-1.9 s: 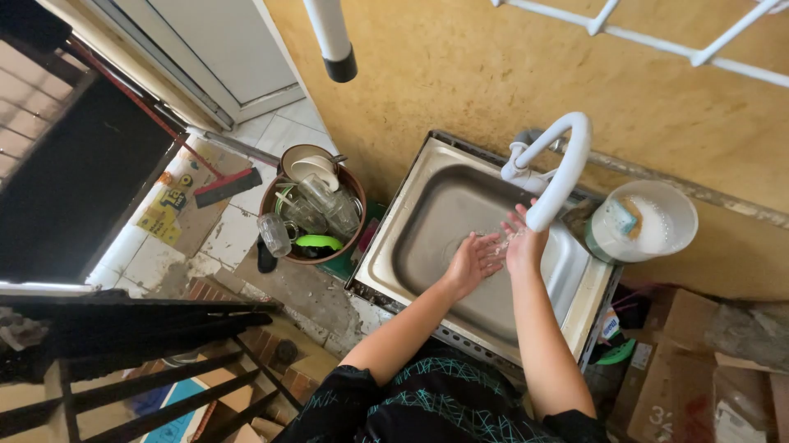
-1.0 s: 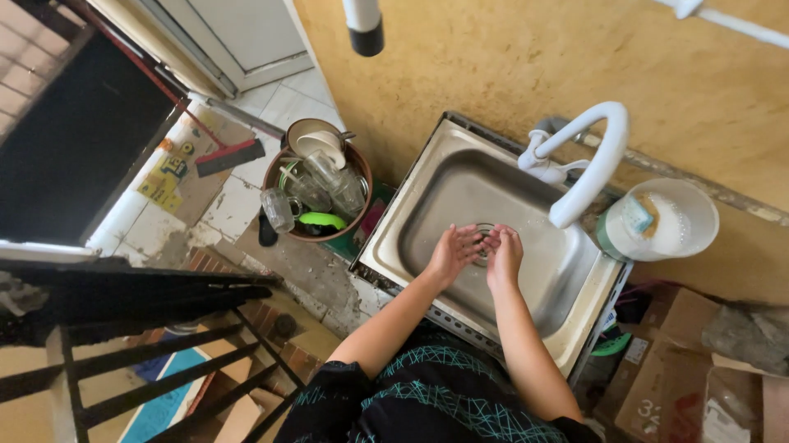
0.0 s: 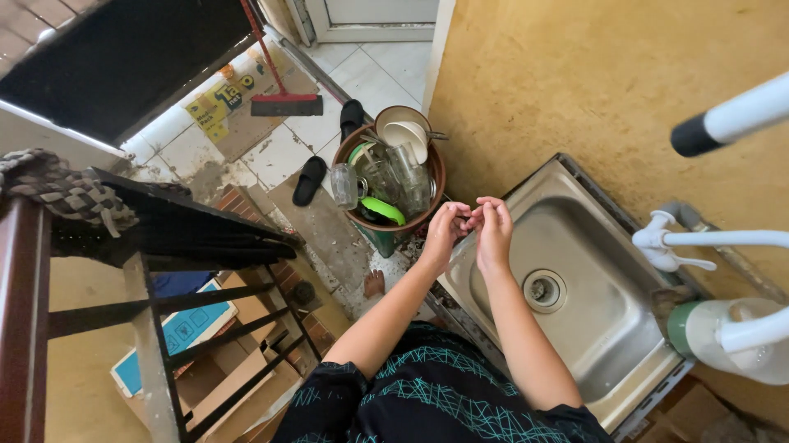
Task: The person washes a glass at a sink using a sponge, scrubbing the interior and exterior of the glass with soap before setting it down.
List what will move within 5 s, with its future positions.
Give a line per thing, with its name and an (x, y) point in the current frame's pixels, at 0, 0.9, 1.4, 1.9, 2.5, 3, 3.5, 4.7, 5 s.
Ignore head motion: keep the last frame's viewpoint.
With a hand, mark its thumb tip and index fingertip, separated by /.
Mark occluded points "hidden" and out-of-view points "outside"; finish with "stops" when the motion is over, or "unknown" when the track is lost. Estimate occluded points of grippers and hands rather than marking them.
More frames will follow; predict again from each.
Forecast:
clear glass mug: (403, 162) (433, 167) (431, 179) (438, 190) (441, 196) (435, 208) (446, 212) (486, 247) (504, 243)
yellow and blue sponge: hidden hidden hidden hidden hidden hidden hidden (674, 242) (713, 245)
left hand: (454, 206)/(467, 209) (405, 164)/(406, 158) (398, 169)/(399, 164) (403, 180)/(404, 176) (415, 189)/(413, 186) (428, 187)/(417, 177) (444, 194)/(427, 174) (506, 222)/(513, 231) (529, 218)/(531, 230)
right hand: (487, 203)/(479, 200) (411, 160)/(436, 138) (406, 169)/(428, 142) (416, 178)/(434, 152) (423, 182)/(444, 154) (421, 193)/(443, 164) (429, 193)/(459, 163) (681, 236)/(696, 234) (712, 259)/(723, 260)

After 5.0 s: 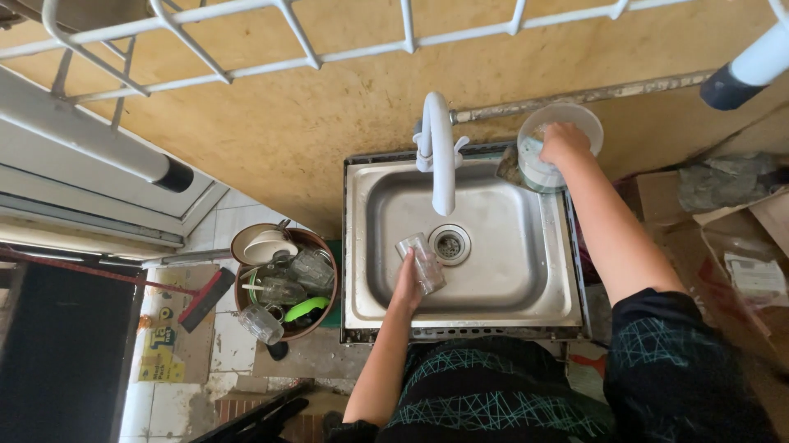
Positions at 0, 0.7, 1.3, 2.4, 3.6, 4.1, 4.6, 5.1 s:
clear glass mug: (422, 262) (381, 284) (378, 282) (380, 282) (389, 293) (394, 297) (401, 290) (393, 289)
yellow and blue sponge: (540, 138) (507, 148) (519, 139) (493, 161) (415, 258) (404, 267) (415, 281) (415, 258)
left hand: (409, 246)/(422, 248) (372, 269)/(386, 269) (368, 265)/(383, 266) (360, 260)/(382, 266) (361, 271)/(401, 280) (373, 269)/(400, 278) (402, 272)/(391, 270) (386, 267)/(394, 273)
right hand: (546, 157)/(552, 151) (520, 150)/(509, 140) (516, 143)/(523, 131) (494, 159)/(497, 147) (424, 253)/(418, 247) (408, 251)/(398, 271) (410, 252)/(409, 264) (414, 256)/(418, 263)

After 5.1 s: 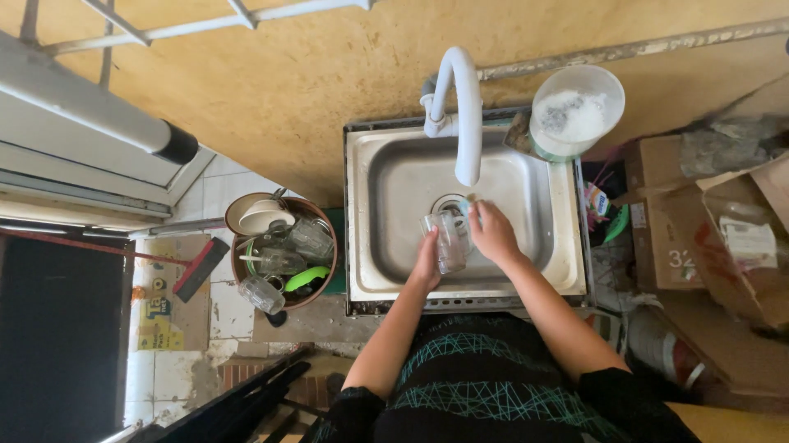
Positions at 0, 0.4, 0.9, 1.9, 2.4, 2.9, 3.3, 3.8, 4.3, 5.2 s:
clear glass mug: (445, 241) (437, 232) (434, 234) (438, 245) (439, 245) (447, 257) (440, 252) (444, 239) (435, 233) (442, 237)
yellow and blue sponge: (467, 209) (450, 226) (447, 227) (427, 223) (430, 212) (437, 223) (432, 223) (457, 213) (450, 233) (470, 211)
left hand: (437, 219)/(446, 224) (422, 208)/(448, 217) (418, 213)/(444, 220) (412, 218)/(446, 224) (408, 219)/(446, 223) (429, 228)/(436, 225) (432, 229)/(424, 218) (454, 250)/(436, 232) (442, 259)/(425, 223) (444, 265)/(430, 225)
right hand: (467, 208)/(471, 214) (448, 243)/(454, 234) (443, 241)/(451, 232) (432, 233)/(423, 214) (438, 223)/(429, 199) (436, 210)/(451, 235) (429, 205)/(440, 226) (458, 188)/(456, 219) (441, 219)/(436, 210) (470, 222)/(481, 199)

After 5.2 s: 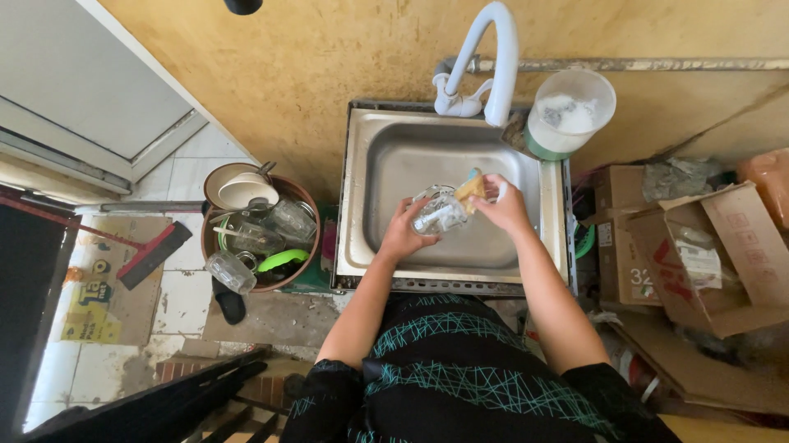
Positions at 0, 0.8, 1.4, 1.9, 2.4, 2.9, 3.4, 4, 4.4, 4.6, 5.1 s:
clear glass mug: (440, 214) (441, 218) (442, 211) (441, 215) (442, 224) (447, 223) (450, 226) (450, 227) (444, 214) stops
yellow and blue sponge: (470, 191) (460, 206) (471, 197) (455, 206) (439, 224) (441, 224) (443, 227) (441, 228) (432, 209) stops
left hand: (439, 242)/(430, 201) (442, 244)/(433, 203) (441, 239)/(431, 199) (440, 244)/(434, 202) (444, 245)/(440, 207) (445, 244)/(444, 206) (445, 247)/(449, 209) (445, 249)/(450, 211) (442, 226)/(427, 188) (438, 212)/(426, 193) (396, 191)/(423, 186)
right hand: (469, 200)/(481, 181) (454, 214)/(467, 211) (464, 193)/(470, 206) (464, 220)/(463, 204) (459, 237)/(455, 236) (455, 234)/(459, 221) (467, 240)/(462, 240) (451, 248)/(436, 238) (455, 228)/(441, 204) (443, 238)/(435, 210) (444, 249)/(428, 231)

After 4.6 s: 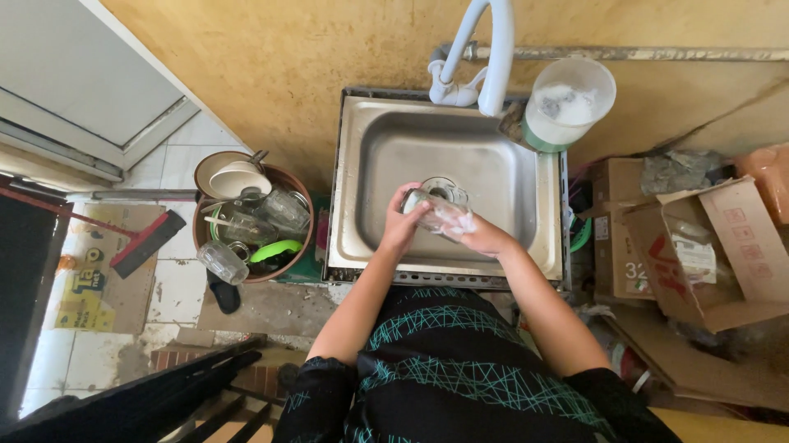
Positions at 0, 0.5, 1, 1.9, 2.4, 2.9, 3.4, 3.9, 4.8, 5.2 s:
clear glass mug: (436, 213) (436, 209) (433, 212) (419, 213) (419, 212) (421, 209) (430, 196) (408, 200) (421, 217) (417, 208)
yellow and blue sponge: (427, 208) (423, 204) (422, 206) (426, 220) (422, 217) (435, 222) (454, 211) (473, 219) (413, 200) (422, 214)
left hand: (434, 203)/(422, 184) (392, 181)/(419, 176) (390, 183)/(415, 180) (375, 183)/(403, 179) (376, 181)/(404, 177) (380, 180)/(402, 176) (410, 195)/(428, 172) (379, 183)/(417, 182) (389, 186)/(418, 195) (388, 178)/(426, 185)
right hand: (438, 230)/(431, 201) (439, 241)/(424, 222) (441, 237)/(425, 221) (443, 253)/(436, 223) (431, 251)/(421, 220) (427, 236)/(432, 213) (456, 198)/(453, 197) (472, 207)/(473, 205) (425, 222)/(407, 204) (435, 219)/(415, 210)

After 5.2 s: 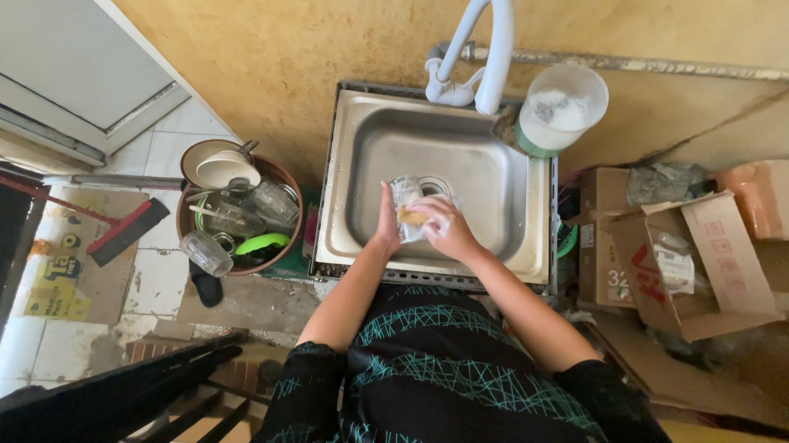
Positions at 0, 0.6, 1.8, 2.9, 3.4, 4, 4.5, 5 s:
clear glass mug: (409, 209) (412, 209) (421, 219) (416, 231) (422, 237) (433, 238) (427, 232) (435, 221)
yellow and blue sponge: (414, 215) (413, 221) (419, 198) (436, 192) (424, 211) (423, 205) (418, 201) (443, 199)
left hand: (381, 178)/(419, 187) (382, 176)/(418, 180) (397, 180)/(428, 189) (396, 196)/(436, 210) (397, 196)/(427, 203) (440, 235)/(429, 211) (448, 248)/(429, 208) (456, 248)/(436, 212)
right hand: (428, 221)/(408, 211) (398, 226)/(402, 197) (409, 204)/(401, 176) (426, 188)/(416, 183) (411, 214)/(403, 199) (413, 208)/(403, 196) (409, 201)/(406, 194) (435, 203)/(428, 183)

